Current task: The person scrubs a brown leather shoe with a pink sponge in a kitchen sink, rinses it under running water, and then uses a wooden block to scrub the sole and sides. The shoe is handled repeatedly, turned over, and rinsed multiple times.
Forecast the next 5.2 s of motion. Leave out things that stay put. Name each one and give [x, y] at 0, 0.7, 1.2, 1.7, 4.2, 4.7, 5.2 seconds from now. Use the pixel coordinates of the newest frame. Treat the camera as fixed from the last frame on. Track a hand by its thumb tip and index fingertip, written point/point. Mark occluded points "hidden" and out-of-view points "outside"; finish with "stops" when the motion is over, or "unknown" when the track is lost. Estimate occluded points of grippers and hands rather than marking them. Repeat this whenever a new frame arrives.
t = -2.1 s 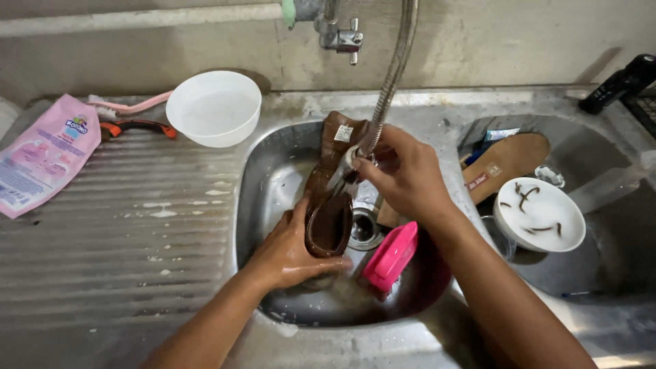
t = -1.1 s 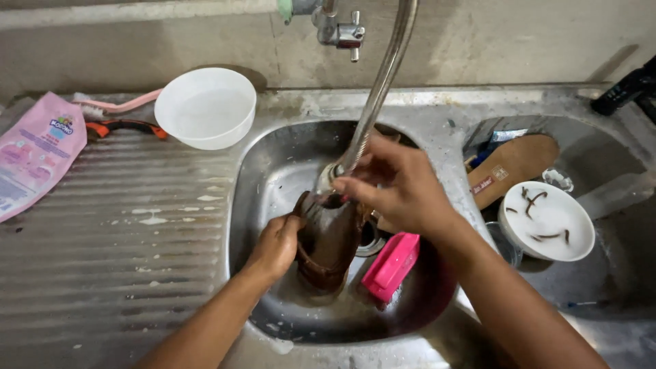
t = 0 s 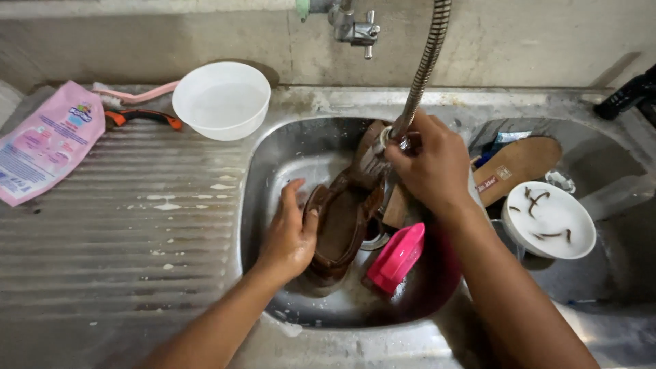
brown leather shoe: [341, 220] [350, 208] [335, 225] [334, 234] stops
flexible metal faucet hose with spray head: [390, 141] [372, 187] [387, 166] [409, 158] stops
left hand: [311, 212]/[301, 181] [364, 265]/[340, 203] [316, 237]/[313, 220] [306, 241]/[308, 217] [311, 238]/[307, 209] [313, 239]/[310, 217] [317, 241]/[314, 231]
right hand: [386, 147]/[400, 136] [376, 192]/[380, 182] [383, 166]/[399, 153] [406, 157]/[424, 145] unknown

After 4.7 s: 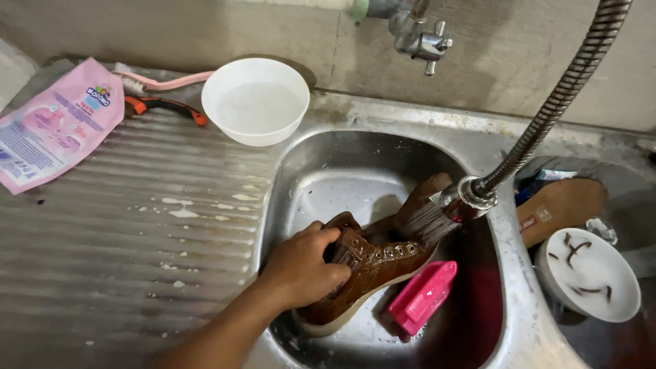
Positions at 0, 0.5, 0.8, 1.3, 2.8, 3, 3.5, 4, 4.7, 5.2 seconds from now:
brown leather shoe: [367, 269] [370, 266] [367, 262] [371, 266] [375, 265] [371, 268] [364, 259] [350, 229] [346, 230] [332, 233]
flexible metal faucet hose with spray head: [468, 200] [468, 200] [468, 200] [468, 200] [473, 190] [532, 128] [533, 95] stops
wooden block scrub brush: hidden hidden hidden hidden hidden hidden hidden hidden [403, 167] [234, 69]
left hand: [343, 270]/[337, 241] [348, 274]/[341, 258] [348, 271]/[341, 256] [347, 273]/[344, 261] [348, 272]/[351, 254] [348, 272]/[345, 249] [342, 257]/[327, 247] [319, 208]/[299, 197] [316, 212]/[303, 188] [315, 207]/[313, 177]

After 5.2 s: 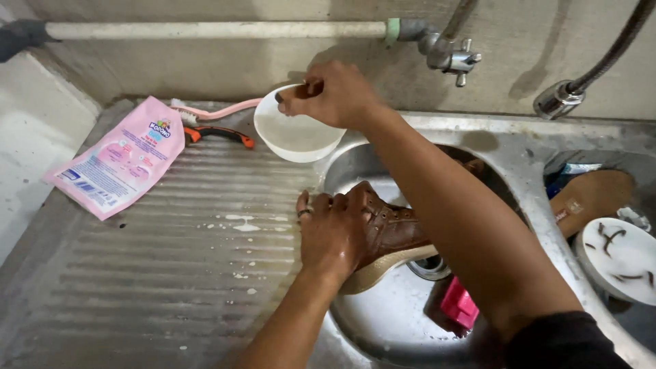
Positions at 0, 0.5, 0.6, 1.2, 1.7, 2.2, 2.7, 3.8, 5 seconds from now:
brown leather shoe: [384, 238] [382, 240] [384, 240] [390, 232] [403, 234] [417, 248] [410, 257] [412, 252] [411, 267]
wooden block scrub brush: [294, 97] [299, 136] [300, 135] [302, 100] [406, 163] [465, 204] [450, 223] [457, 189] [451, 216]
left hand: [366, 215]/[362, 188] [366, 215]/[361, 203] [367, 216]/[360, 206] [374, 296]/[372, 206] [388, 301]/[387, 214] [413, 308]/[397, 235] [412, 326]/[402, 231] [415, 338]/[397, 229] [437, 312]/[382, 229]
right hand: [283, 111]/[316, 107] [296, 137]/[308, 125] [294, 142]/[305, 130] [287, 129]/[300, 93] [393, 187]/[408, 147] [458, 218]/[467, 192] [452, 231]/[449, 198] [453, 206]/[455, 179] [437, 245]/[447, 206]

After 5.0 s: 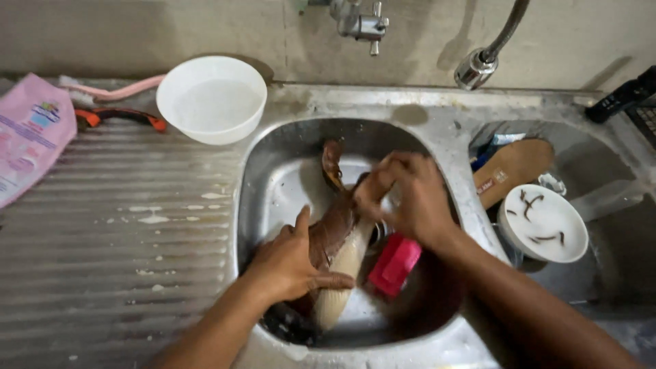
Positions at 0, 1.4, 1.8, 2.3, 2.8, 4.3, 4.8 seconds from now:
brown leather shoe: [333, 246] [333, 254] [332, 254] [333, 250] [331, 245] [328, 243] [316, 236]
wooden block scrub brush: [373, 191] [361, 218] [366, 223] [370, 203] [343, 283] [398, 186] [353, 267]
left hand: [353, 289]/[307, 209] [322, 236]/[298, 234] [320, 234]/[297, 232] [323, 233]/[299, 234] [326, 236]/[304, 238] [315, 218]/[297, 206] [294, 209]/[294, 181]
right hand: [361, 222]/[369, 181] [361, 265]/[359, 217] [369, 261]/[362, 217] [371, 242]/[372, 200] [342, 306]/[336, 257] [383, 209]/[399, 162] [355, 302]/[344, 234]

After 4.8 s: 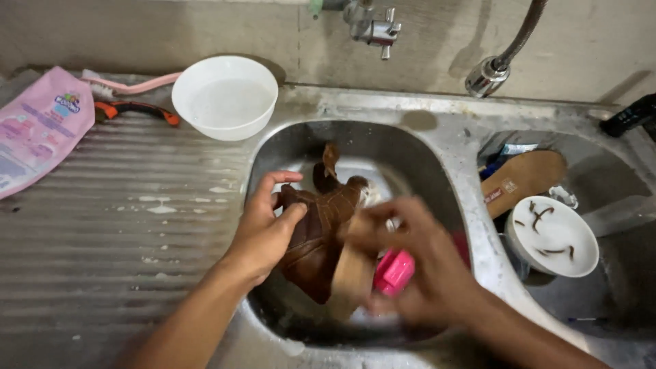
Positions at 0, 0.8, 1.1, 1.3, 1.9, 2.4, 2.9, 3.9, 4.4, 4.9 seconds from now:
brown leather shoe: [320, 234] [318, 230] [322, 236] [313, 228] [309, 235] [313, 226] [327, 202] [351, 207] [345, 207] [341, 201]
wooden block scrub brush: [355, 264] [344, 270] [357, 243] [345, 287] [361, 229] [399, 195] [425, 195] [419, 213] [385, 206] [392, 206]
left hand: [300, 206]/[302, 178] [293, 209]/[299, 188] [296, 214]/[303, 190] [289, 210]/[292, 189] [284, 205]/[285, 181] [282, 195]/[278, 172] [274, 196]/[271, 190] [374, 252]/[374, 171] [376, 253]/[374, 173] [361, 234]/[359, 169]
right hand: [355, 300]/[348, 231] [344, 312]/[336, 251] [354, 286]/[348, 231] [355, 323]/[339, 261] [359, 284]/[353, 225] [392, 202]/[400, 165] [458, 197]/[426, 174] [409, 259]/[424, 174] [359, 258]/[399, 193] [365, 269]/[390, 217]

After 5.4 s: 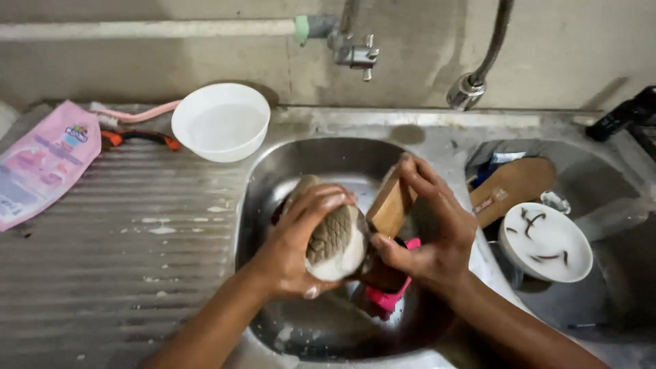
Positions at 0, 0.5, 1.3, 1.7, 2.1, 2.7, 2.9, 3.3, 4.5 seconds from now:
brown leather shoe: [330, 236] [345, 250] [327, 239] [338, 237] [333, 242] [329, 243] [335, 250] stops
wooden block scrub brush: [392, 203] [402, 194] [356, 219] [375, 198] [360, 238] [351, 223] [358, 208] [355, 203] [385, 186]
left hand: [349, 283]/[352, 203] [358, 293]/[364, 219] [355, 284]/[336, 203] [355, 270]/[337, 212] [353, 272]/[336, 216] [342, 272]/[329, 215] [344, 276]/[330, 219] [337, 279]/[329, 226] [324, 274]/[306, 238]
right hand: [376, 270]/[402, 197] [392, 216]/[409, 166] [343, 256]/[366, 194] [359, 226]/[377, 183] [359, 254]/[367, 204] [351, 232]/[358, 192] [358, 229]/[359, 185] [359, 227]/[360, 186] [370, 201]/[388, 169]

